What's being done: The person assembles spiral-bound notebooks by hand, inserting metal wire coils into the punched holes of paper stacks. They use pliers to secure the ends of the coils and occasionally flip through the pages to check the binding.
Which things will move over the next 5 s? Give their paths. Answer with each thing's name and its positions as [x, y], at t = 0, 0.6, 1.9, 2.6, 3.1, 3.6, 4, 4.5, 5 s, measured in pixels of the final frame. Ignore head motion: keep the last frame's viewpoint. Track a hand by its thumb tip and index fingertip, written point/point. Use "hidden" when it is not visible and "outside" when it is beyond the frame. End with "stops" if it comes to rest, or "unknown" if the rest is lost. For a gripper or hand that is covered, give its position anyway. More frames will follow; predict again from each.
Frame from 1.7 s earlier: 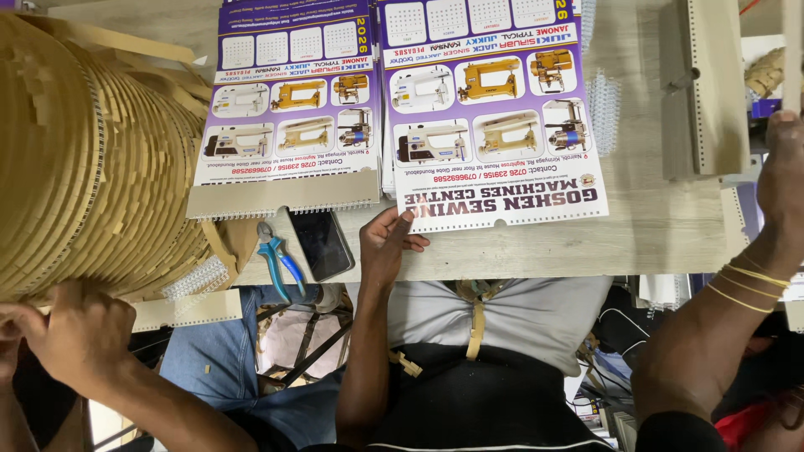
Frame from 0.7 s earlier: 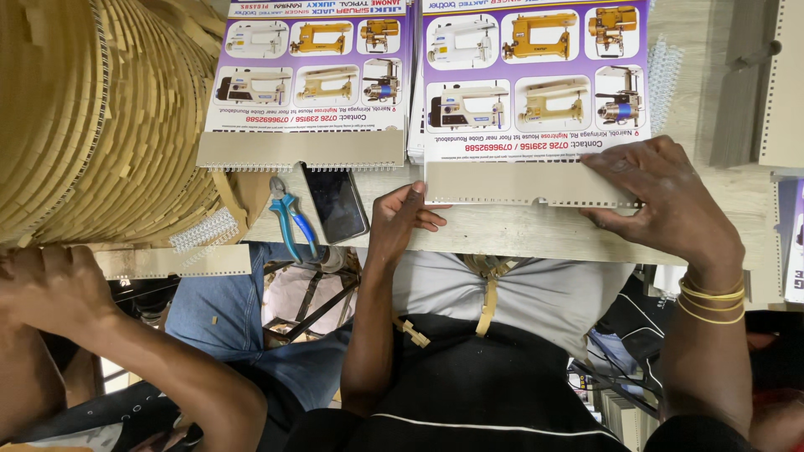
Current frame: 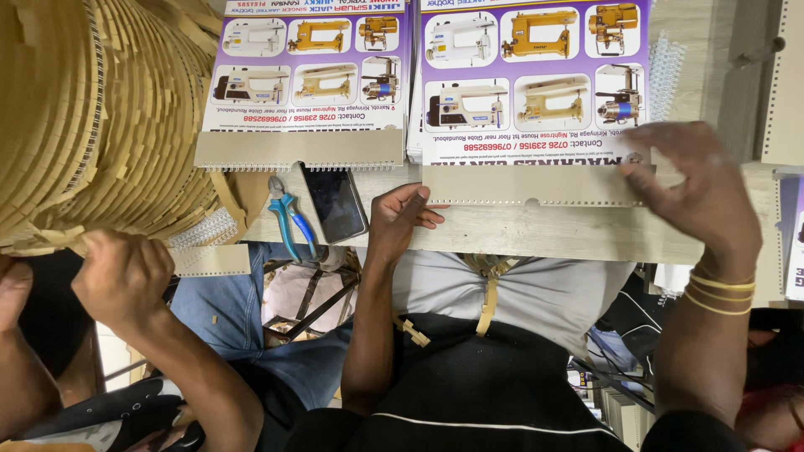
punched cardboard strip: [530, 186] [533, 185] [535, 182] [535, 182] [535, 175] [539, 165] [536, 169] [536, 183] [544, 183]
white wire coil: hidden hidden [777, 47] [743, 118] [723, 160] [667, 213] [557, 189] [567, 205] [560, 231]
white wire coil: [667, 78] [667, 78] [795, 27] [666, 101] stops
right hand: [621, 173]/[623, 139] [690, 115]/[687, 113] [773, 57]/[766, 51] [716, 135]/[699, 149] [689, 167]/[690, 182] [641, 191]/[628, 177] [527, 185]/[536, 151] [526, 210]/[534, 168] [515, 216]/[516, 195]

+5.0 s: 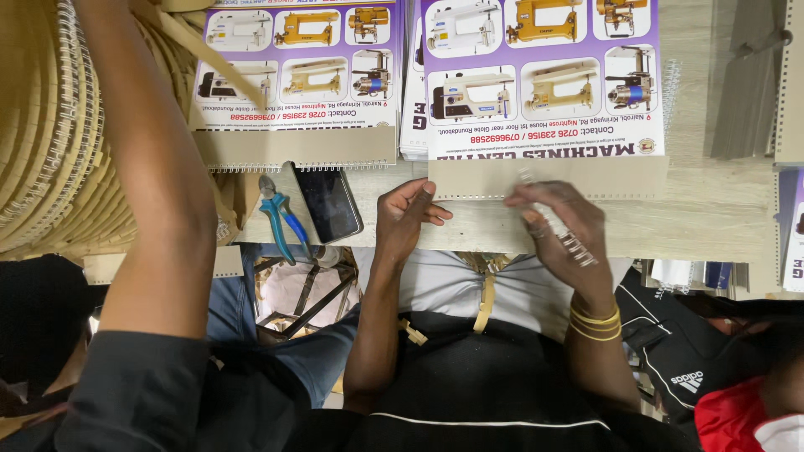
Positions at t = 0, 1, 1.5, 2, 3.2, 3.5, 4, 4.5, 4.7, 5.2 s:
purple sewing-machine calendar: [543, 58] [545, 59] [545, 53] [546, 51] [542, 52] [539, 49] [523, 61] stops
punched cardboard strip: [545, 177] [552, 178] [557, 179] [556, 177] [548, 176] [546, 169] [524, 178] [513, 182] stops
white wire coil: [562, 229] [482, 213] [495, 202] [491, 199] [485, 200] [483, 194] [464, 203] [447, 202] stops
white wire coil: hidden hidden hidden hidden hidden hidden [648, 80] [648, 80] [648, 80] [647, 133]
left hand: [430, 186]/[439, 182] [438, 190]/[446, 183] [453, 201]/[450, 182] [455, 200]/[451, 185] [450, 195]/[451, 198] [447, 187]/[448, 202] [440, 184]/[443, 193] [457, 192]/[465, 214] [457, 191]/[465, 211] [455, 192]/[460, 217]
right hand: [515, 213]/[516, 192] [458, 204]/[456, 199] [480, 206]/[492, 219] [481, 198]/[479, 213] [526, 188]/[527, 212] [534, 180]/[528, 204] [511, 181]/[494, 220] [689, 165]/[666, 202] [686, 114]/[672, 121] [666, 98]/[671, 104]

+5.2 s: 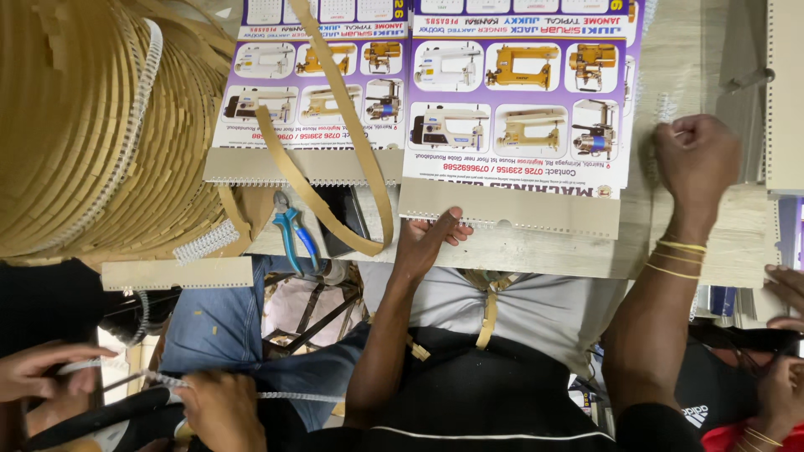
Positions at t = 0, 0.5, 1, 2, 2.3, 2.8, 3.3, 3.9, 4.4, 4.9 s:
purple sewing-machine calendar: [518, 97] [515, 101] [517, 100] [517, 98] [517, 98] [517, 102] [516, 105] [522, 107] [526, 103] [530, 116]
punched cardboard strip: [509, 207] [508, 208] [508, 208] [508, 206] [508, 207] [507, 210] [504, 212] [509, 215] [516, 212] [524, 220]
white wire coil: [447, 221] [449, 223] [449, 223] [449, 224] [447, 224] [447, 227] [445, 227] [448, 225] [455, 226] [464, 235]
white wire coil: [641, 161] [608, 211] [592, 227] [560, 232] [559, 234] [561, 231] [557, 236] [565, 243] [565, 235] [578, 244]
long tan paper ribbon: [371, 249] [371, 249] [371, 249] [371, 249] [371, 249] [371, 249] [371, 249] [371, 249] [339, 241] [375, 313]
left hand: [458, 212]/[464, 236] [504, 222]/[508, 235] [503, 215]/[507, 228] [504, 220]/[506, 230] [516, 233]/[510, 237] [508, 244]/[499, 238] [511, 240]/[500, 234] [518, 246]/[509, 249] [385, 196]/[372, 191] [310, 307]/[304, 299]
right hand: [658, 130]/[663, 135] [581, 221]/[584, 230] [562, 230]/[565, 237] [536, 230]/[542, 241] [531, 230]/[535, 257] [533, 230]/[534, 239] [598, 227]/[596, 238] [619, 236]/[585, 237] [580, 229]/[569, 256] [591, 232]/[579, 247]

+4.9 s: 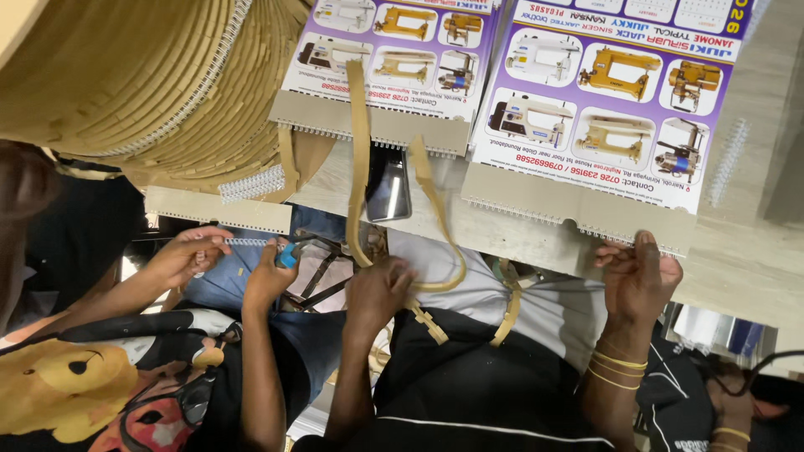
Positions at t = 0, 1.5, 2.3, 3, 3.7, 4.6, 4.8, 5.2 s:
purple sewing-machine calendar: [603, 107] [398, 33] stops
punched cardboard strip: [575, 210] [382, 102] [366, 116] stops
white wire coil: [513, 213] [322, 110] [311, 118] stops
white wire coil: [628, 242] [429, 125] [410, 144] stops
long tan paper ribbon: [396, 279] [395, 281] [407, 262] [438, 205] stops
purple sewing-machine calendar: hidden [615, 59] [615, 59] [615, 59] [623, 41] stops
left hand: [337, 259]/[332, 251] [366, 173]/[369, 176] [421, 199]/[420, 201] [682, 129]/[666, 140] [658, 131]/[659, 137] [690, 88]/[677, 77] [672, 90]/[668, 41] [685, 88]/[683, 71]
right hand: [642, 234]/[624, 247] [442, 114]/[419, 138] [422, 193]/[418, 211] [708, 183]/[689, 222] [689, 153]/[687, 195] [635, 162]/[646, 199] stops

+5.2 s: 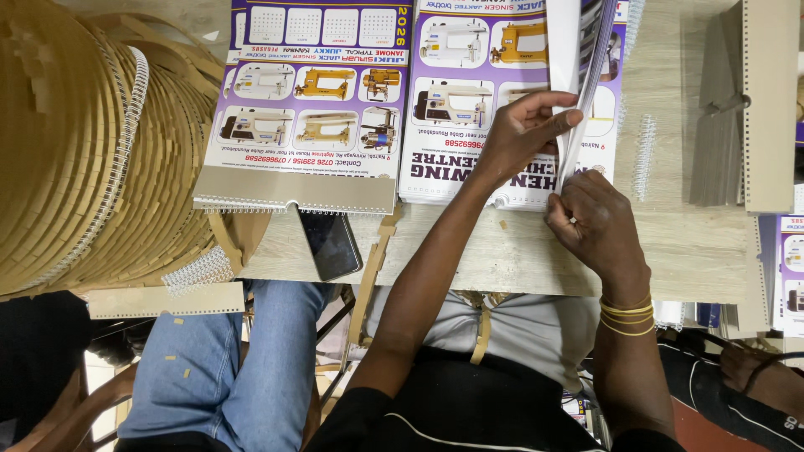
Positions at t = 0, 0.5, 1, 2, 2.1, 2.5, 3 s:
purple sewing-machine calendar: [513, 79] [514, 79] [514, 77] [524, 84] [517, 83] [519, 87] [554, 75]
left hand: [579, 117]/[577, 98] [564, 117]/[574, 98] [571, 115]/[569, 96] [492, 120]/[485, 97] [491, 120]/[482, 95] [491, 99]/[483, 86] [468, 259]/[476, 272]
right hand: [548, 191]/[570, 222] [547, 192]/[569, 222] [546, 191]/[571, 223] [502, 235]/[527, 197] [461, 238]/[478, 200] [473, 212]/[489, 190] [608, 189]/[593, 217]

